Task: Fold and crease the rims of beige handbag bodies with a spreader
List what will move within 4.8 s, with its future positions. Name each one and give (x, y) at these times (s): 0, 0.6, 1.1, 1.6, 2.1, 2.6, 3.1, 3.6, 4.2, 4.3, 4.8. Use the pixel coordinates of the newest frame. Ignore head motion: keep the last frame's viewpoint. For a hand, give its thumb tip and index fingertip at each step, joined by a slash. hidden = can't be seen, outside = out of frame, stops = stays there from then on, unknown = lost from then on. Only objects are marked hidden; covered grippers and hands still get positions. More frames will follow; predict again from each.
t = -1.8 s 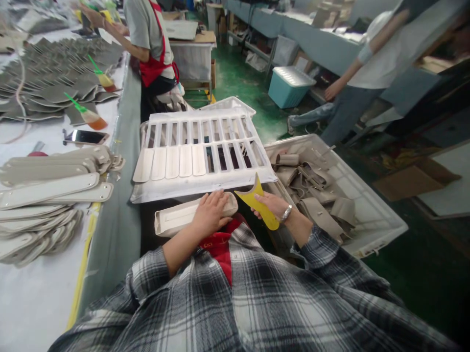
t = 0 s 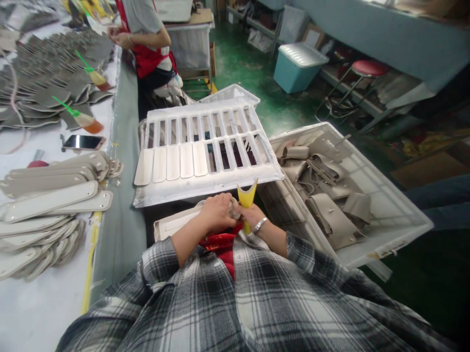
yellow plastic spreader: (247, 202) (195, 208) (162, 211) (149, 207) (168, 205) (190, 209) (186, 263) (162, 283) (151, 266) (155, 260) (165, 246)
beige handbag body: (189, 221) (186, 228) (182, 226) (178, 223) (188, 214) (189, 225) (183, 241) (190, 236) (185, 229) (186, 225) (190, 216)
left hand: (238, 219)/(232, 203) (139, 223)/(160, 216) (136, 226)/(165, 218) (134, 229)/(154, 226) (150, 221)/(163, 220) (145, 222)/(164, 218) (153, 227)/(163, 221) (129, 232)/(162, 219) (141, 226)/(161, 217) (144, 225)/(162, 216) (152, 219)/(163, 215)
right hand: (232, 204)/(239, 208) (198, 213)/(209, 206) (152, 210)/(168, 208) (136, 227)/(153, 218) (150, 220)/(166, 214) (177, 203)/(197, 205) (187, 242)/(198, 243) (171, 260)/(175, 268) (163, 253)/(161, 259) (164, 251)/(163, 257) (167, 244)/(171, 250)

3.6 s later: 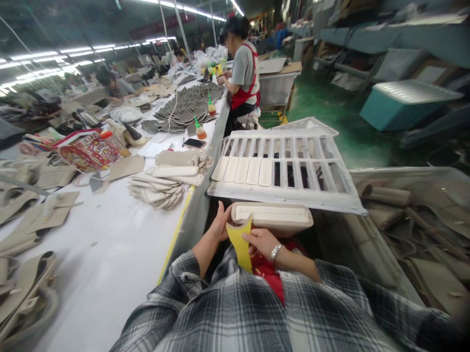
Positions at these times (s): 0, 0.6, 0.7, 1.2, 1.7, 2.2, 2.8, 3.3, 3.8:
yellow plastic spreader: (241, 242) (234, 234) (236, 233) (240, 230) (238, 231) (240, 228) (241, 238) (158, 237) (157, 235)
beige handbag body: (270, 217) (264, 212) (266, 210) (269, 205) (271, 215) (270, 211) (266, 218) stops
left hand: (220, 201)/(240, 203) (226, 202)/(238, 202) (228, 201)/(237, 202) (234, 199)/(239, 201) (240, 202)/(240, 208) (249, 198)/(243, 202) (217, 200)/(224, 204) (161, 220)/(153, 220) (234, 211)/(236, 205)
right hand: (242, 234)/(244, 242) (235, 227)/(234, 231) (236, 227)/(234, 231) (239, 223)/(239, 230) (238, 225)/(238, 230) (239, 223)/(236, 231) (242, 236)/(244, 254) (231, 237)/(229, 238) (307, 212)/(298, 208)

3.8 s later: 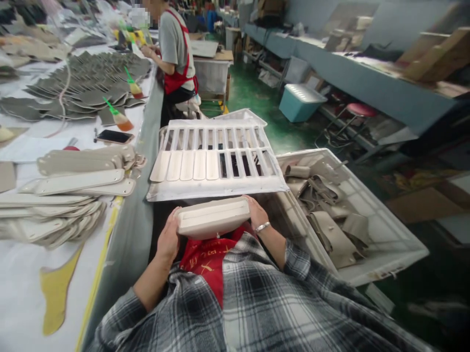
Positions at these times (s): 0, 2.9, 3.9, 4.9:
beige handbag body: (214, 217) (219, 215) (219, 215) (223, 211)
beige studded base panel: (79, 182) (68, 178) (209, 218) (211, 214)
left hand: (177, 217)/(181, 209) outside (182, 220)/(178, 226) (249, 215)/(244, 199)

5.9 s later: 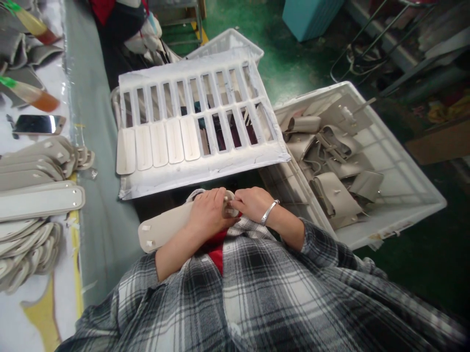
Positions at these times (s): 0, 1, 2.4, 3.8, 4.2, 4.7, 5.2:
beige handbag body: (189, 233) (179, 236) (155, 240) (155, 242) (159, 235) (163, 232) (167, 229)
beige studded base panel: (186, 222) (187, 220) (174, 222) (173, 224) (176, 221) stops
left hand: (238, 216)/(226, 198) (139, 236)/(135, 246) (136, 239)/(133, 249) (136, 241)/(128, 245) (140, 242)/(131, 244) (142, 241)/(132, 240) (163, 241)/(161, 211)
right hand: (231, 202)/(238, 206) (222, 206)/(231, 197) (149, 253)/(146, 228) (147, 253)/(146, 224) (152, 255)/(145, 221) (170, 248)/(157, 215) (195, 235)/(184, 206)

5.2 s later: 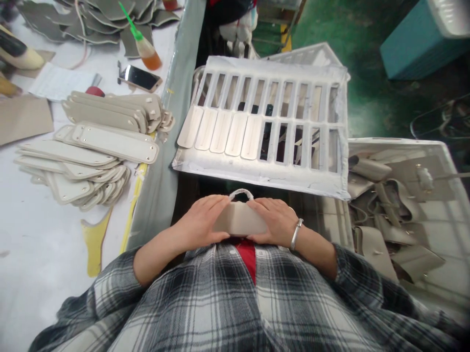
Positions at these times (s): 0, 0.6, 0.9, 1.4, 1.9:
beige handbag body: (241, 225) (246, 228) (249, 227) (255, 230) (246, 228)
beige studded base panel: (241, 218) (246, 220) (249, 220) (257, 223) (248, 219)
left hand: (223, 231)/(231, 202) (239, 235)/(239, 206) (248, 236)/(250, 203) (245, 244)/(252, 224) (217, 225)/(212, 200)
right hand: (250, 238)/(246, 205) (251, 238)/(248, 207) (249, 239)/(250, 202) (275, 245)/(271, 220) (274, 229)/(276, 204)

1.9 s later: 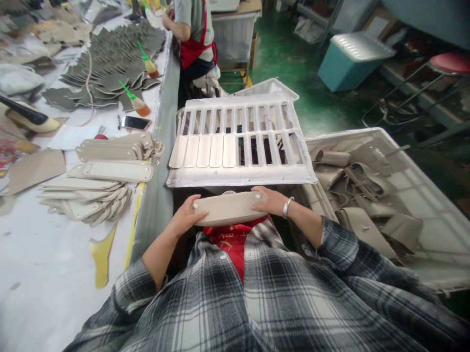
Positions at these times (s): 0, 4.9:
left hand: (204, 212)/(198, 197) (4, 275)/outside

